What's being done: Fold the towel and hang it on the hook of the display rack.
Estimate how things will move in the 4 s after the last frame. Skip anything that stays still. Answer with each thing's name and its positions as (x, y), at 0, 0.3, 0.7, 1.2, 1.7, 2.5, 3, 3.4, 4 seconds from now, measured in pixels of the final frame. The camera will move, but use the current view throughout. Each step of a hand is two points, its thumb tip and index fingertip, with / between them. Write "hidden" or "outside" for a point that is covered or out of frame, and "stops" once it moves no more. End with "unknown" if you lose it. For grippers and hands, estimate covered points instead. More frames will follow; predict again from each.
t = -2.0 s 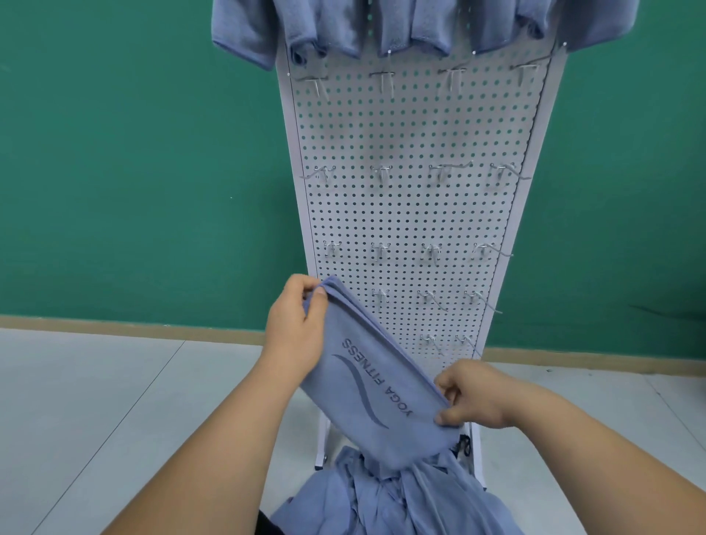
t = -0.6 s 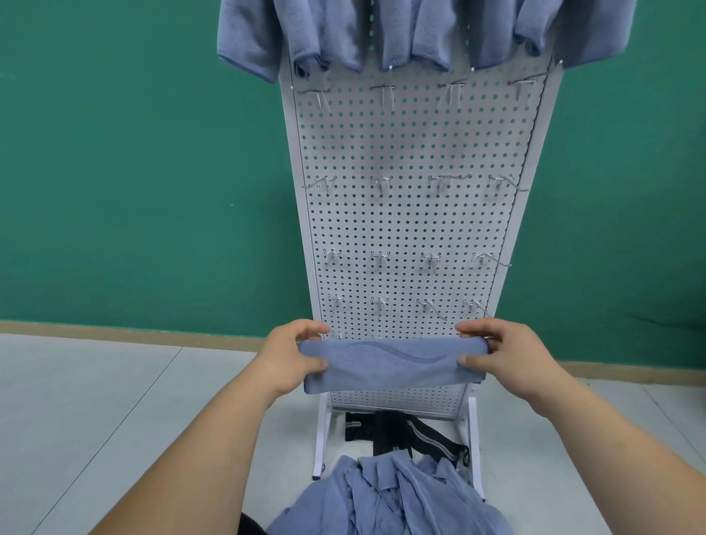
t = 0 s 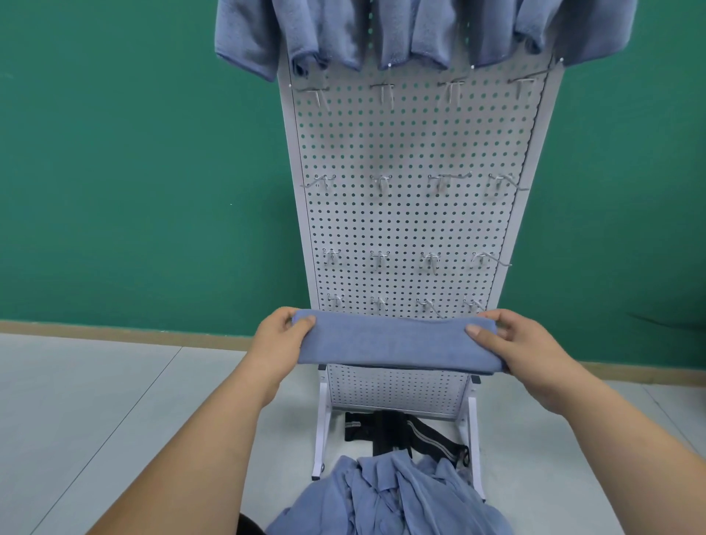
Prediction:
blue towel: (397, 342) (396, 358) (396, 353) (379, 327) (342, 313) (291, 78) (306, 104) (309, 132) (304, 128)
left hand: (308, 317)/(312, 323) (327, 338)/(322, 337) (324, 334)/(309, 343) (361, 346)/(359, 316) (329, 334)/(337, 302) (240, 83)/(250, 60) (267, 110)/(275, 108) (286, 173)/(286, 175) (345, 449)/(340, 423)
right hand: (469, 327)/(469, 326) (469, 354)/(463, 340) (462, 348)/(461, 345) (387, 349)/(404, 324) (345, 329)/(345, 314) (316, 82)/(306, 59) (330, 104)/(325, 97) (315, 170)/(337, 128) (394, 448)/(392, 400)

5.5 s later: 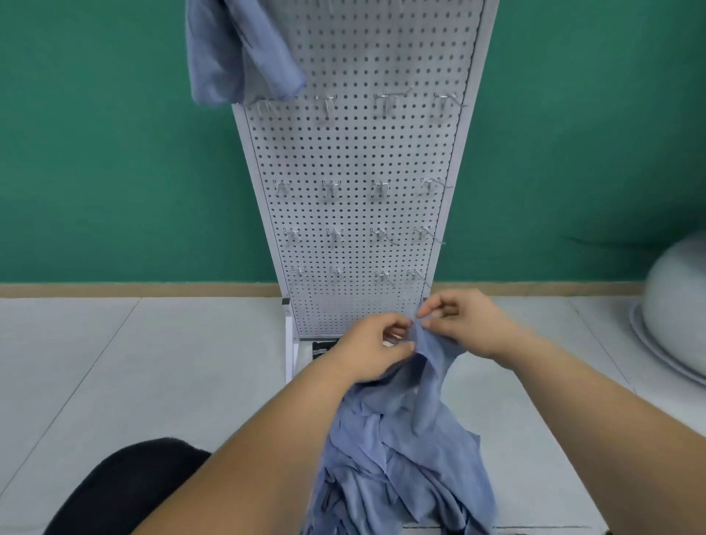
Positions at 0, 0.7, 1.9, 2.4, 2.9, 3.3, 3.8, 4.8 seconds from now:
blue towel: (425, 375) (381, 363) (378, 354) (400, 325) (402, 318) (406, 328) (391, 343) (397, 340)
left hand: (412, 347)/(413, 328) (395, 294)/(385, 306) (372, 305)/(365, 304) (320, 300)/(320, 307) (302, 281)/(294, 296) (382, 283)/(388, 262) (350, 260)/(347, 270) (358, 281)/(364, 264)
right hand: (427, 327)/(424, 322) (400, 309)/(399, 297) (404, 292)/(409, 294) (456, 271)/(459, 276) (493, 267)/(494, 273) (408, 276)/(412, 278) (418, 288)/(423, 290) (423, 282)/(400, 271)

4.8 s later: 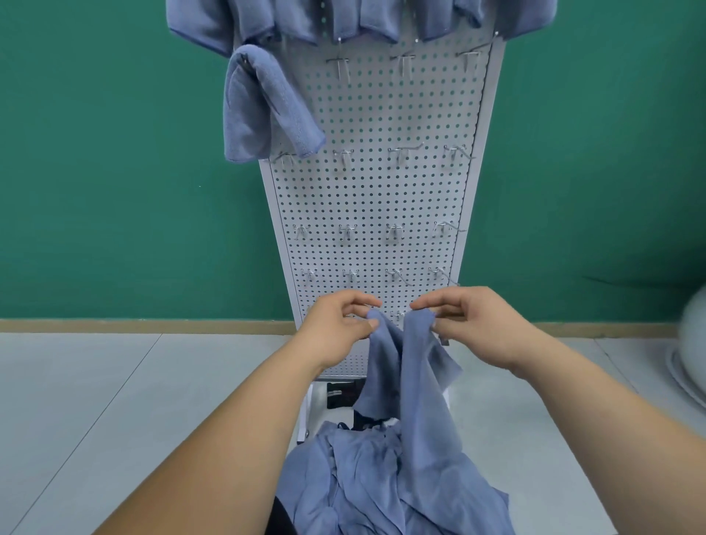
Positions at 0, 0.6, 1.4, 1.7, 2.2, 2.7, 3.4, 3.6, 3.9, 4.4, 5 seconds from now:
blue towel: (414, 386) (394, 388) (397, 392) (393, 384) (388, 342) (388, 360) (398, 328) (415, 317) (408, 368) (398, 366) (401, 369)
left hand: (373, 323)/(379, 306) (408, 334)/(408, 306) (392, 322)/(391, 323) (346, 305)/(346, 303) (317, 296)/(318, 295) (302, 298)/(305, 296) (314, 284)/(319, 289) (315, 268)/(324, 276) (335, 294)/(337, 302) (392, 315)/(392, 314) (364, 314)/(383, 306)
right hand: (438, 325)/(415, 314) (408, 324)/(424, 320) (412, 346)/(414, 336) (465, 346)/(471, 343) (471, 317)/(476, 318) (463, 300)/(465, 305) (493, 280)/(493, 289) (503, 265)/(497, 272) (470, 287)/(473, 295) (404, 312)/(403, 312) (409, 313)/(410, 311)

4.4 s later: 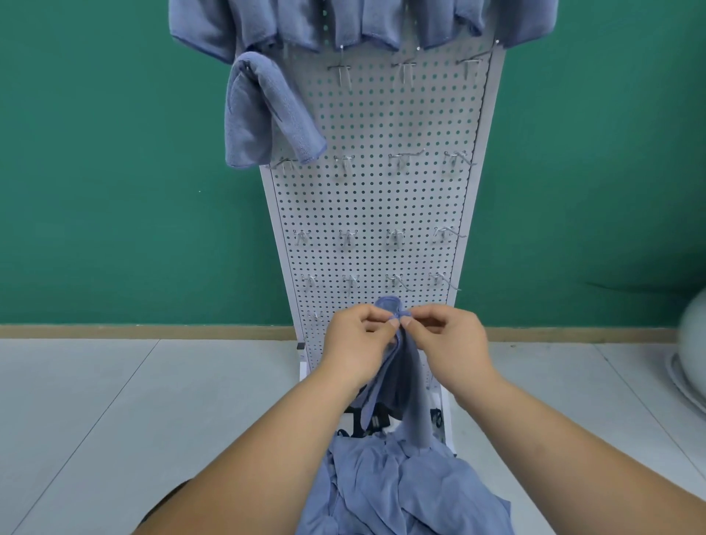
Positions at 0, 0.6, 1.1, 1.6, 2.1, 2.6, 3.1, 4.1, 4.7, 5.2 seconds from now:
blue towel: (399, 373) (403, 376) (392, 366) (407, 389) (401, 387) (387, 349) (390, 313) (398, 336) (402, 318) (399, 337)
left hand: (394, 321)/(394, 320) (365, 320)/(384, 312) (368, 318)/(365, 316) (351, 327)/(353, 326) (399, 323)/(402, 320) (336, 279)/(342, 276) (297, 276)/(301, 283) (322, 330)/(333, 323) (329, 302)/(324, 308) (365, 321)/(354, 323)
right hand: (405, 319)/(404, 318) (411, 320)/(411, 317) (441, 323)/(443, 325) (430, 338)/(441, 337) (410, 360)/(413, 343) (433, 390)/(447, 371) (472, 297)/(476, 297) (479, 338)/(468, 328) (484, 306)/(485, 299) (435, 322)/(440, 315)

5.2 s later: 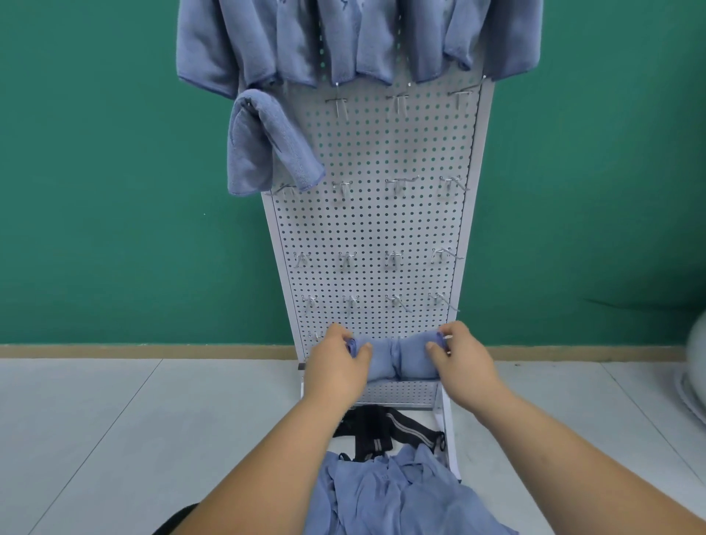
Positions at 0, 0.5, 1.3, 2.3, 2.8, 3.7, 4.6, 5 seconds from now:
blue towel: (397, 359) (374, 336) (354, 197) (338, 86) (342, 98) (346, 87) (337, 138) (328, 158)
left hand: (363, 343)/(352, 345) (364, 344)/(355, 332) (340, 192)/(332, 180) (302, 65)/(304, 54) (303, 76)/(308, 86) (308, 74)/(306, 87) (320, 169)/(312, 127) (345, 375)/(333, 336)
right hand: (433, 344)/(438, 336) (402, 341)/(399, 330) (360, 179)/(364, 176) (368, 68)/(365, 87) (370, 80)/(370, 96) (386, 78)/(383, 64) (353, 170)/(356, 148) (388, 387)/(391, 347)

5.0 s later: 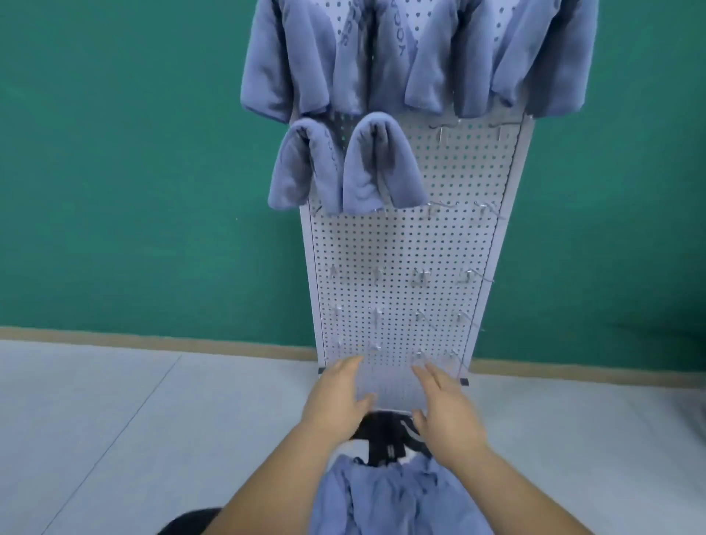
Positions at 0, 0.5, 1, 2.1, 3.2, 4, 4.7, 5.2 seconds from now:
blue towel: hidden outside outside (447, 486) (463, 476) (444, 473) (453, 474) (445, 456)
left hand: (373, 392)/(362, 352) outside/(366, 532) outside/(403, 489) (450, 402)/(439, 393) (435, 382)/(435, 384) (433, 399)/(434, 395) (426, 384)/(421, 385) (373, 378)/(378, 379)
right hand: (414, 407)/(417, 366) outside (446, 528)/(436, 520) (459, 414)/(463, 402) (471, 396)/(477, 404) (452, 388)/(459, 394) (455, 381)/(465, 389) (467, 386)/(477, 394)

